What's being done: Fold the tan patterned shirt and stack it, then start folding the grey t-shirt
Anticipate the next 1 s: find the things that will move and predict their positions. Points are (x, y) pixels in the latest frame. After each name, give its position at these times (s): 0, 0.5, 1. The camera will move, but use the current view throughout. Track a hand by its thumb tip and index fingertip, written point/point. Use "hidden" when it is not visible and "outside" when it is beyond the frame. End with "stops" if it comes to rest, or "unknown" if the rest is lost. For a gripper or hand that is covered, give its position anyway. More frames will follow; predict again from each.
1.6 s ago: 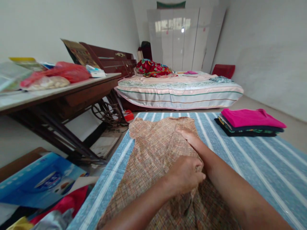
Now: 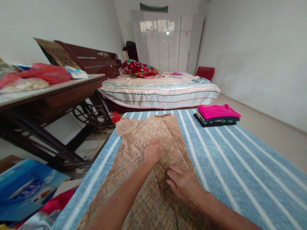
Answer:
left hand: (160, 147)/(160, 146) (185, 146)/(180, 139) (191, 152)/(187, 143)
right hand: (169, 180)/(166, 175) (175, 182)/(182, 162) (172, 221)/(176, 186)

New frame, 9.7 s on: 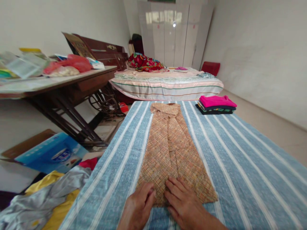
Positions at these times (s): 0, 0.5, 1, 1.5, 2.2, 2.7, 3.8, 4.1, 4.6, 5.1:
left hand: (153, 192)/(156, 188) (162, 194)/(164, 191) (173, 193)/(173, 196) (173, 190)/(174, 200) (174, 155)/(174, 158) (175, 151)/(174, 152) (172, 148)/(170, 151) (174, 147)/(173, 146) (175, 151)/(177, 152) (176, 156)/(180, 155)
right hand: (170, 207)/(163, 195) (190, 202)/(185, 197) (187, 194)/(182, 197) (185, 196)/(179, 198) (181, 198)/(175, 197) (179, 198)/(174, 199) (177, 199)/(173, 199) (186, 186)/(182, 182) (203, 176)/(203, 166) (203, 174)/(202, 167)

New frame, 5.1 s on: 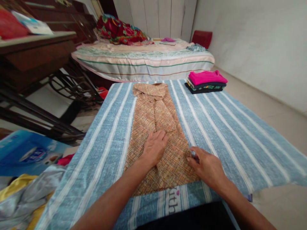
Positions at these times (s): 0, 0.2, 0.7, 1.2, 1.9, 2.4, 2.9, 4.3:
left hand: (162, 142)/(167, 140) (163, 147)/(168, 141) (161, 150)/(167, 142) (163, 159)/(167, 151) (121, 200)/(124, 182) (125, 200)/(126, 185) (122, 194)/(125, 184) unknown
right hand: (190, 156)/(189, 149) (178, 134)/(174, 128) (168, 126)/(170, 115) (168, 136)/(169, 125) (166, 183)/(159, 184) (163, 180)/(155, 183) (162, 179)/(154, 183) (153, 197)/(150, 188)

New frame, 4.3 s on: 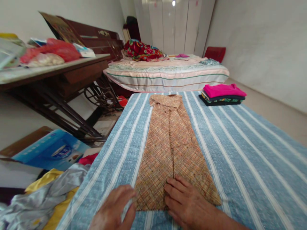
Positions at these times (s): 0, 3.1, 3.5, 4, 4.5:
tan patterned shirt: (169, 141) hidden (167, 124) (173, 126) (173, 126)

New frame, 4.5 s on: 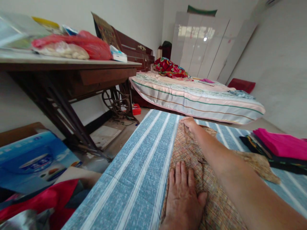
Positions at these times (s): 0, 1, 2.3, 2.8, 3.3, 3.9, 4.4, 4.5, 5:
tan patterned shirt: (201, 176) (201, 177) (198, 178) (192, 168) (194, 168) (193, 167) (197, 168) (198, 168) (196, 168)
left hand: (207, 192)/(191, 169) (206, 191)/(190, 169) (179, 148)/(180, 149) (175, 124)/(177, 119) (178, 125)/(179, 123) (181, 122)/(178, 121) (179, 124)/(179, 124) (180, 124)/(180, 123) (182, 122)/(181, 120)
right hand: (179, 119)/(180, 121) (181, 123)/(179, 119) (251, 162)/(247, 156) (250, 163)/(249, 160) (274, 165)/(267, 165) (246, 155)/(241, 149) (258, 155)/(258, 160) (264, 156)/(265, 160) (256, 162)/(258, 168)

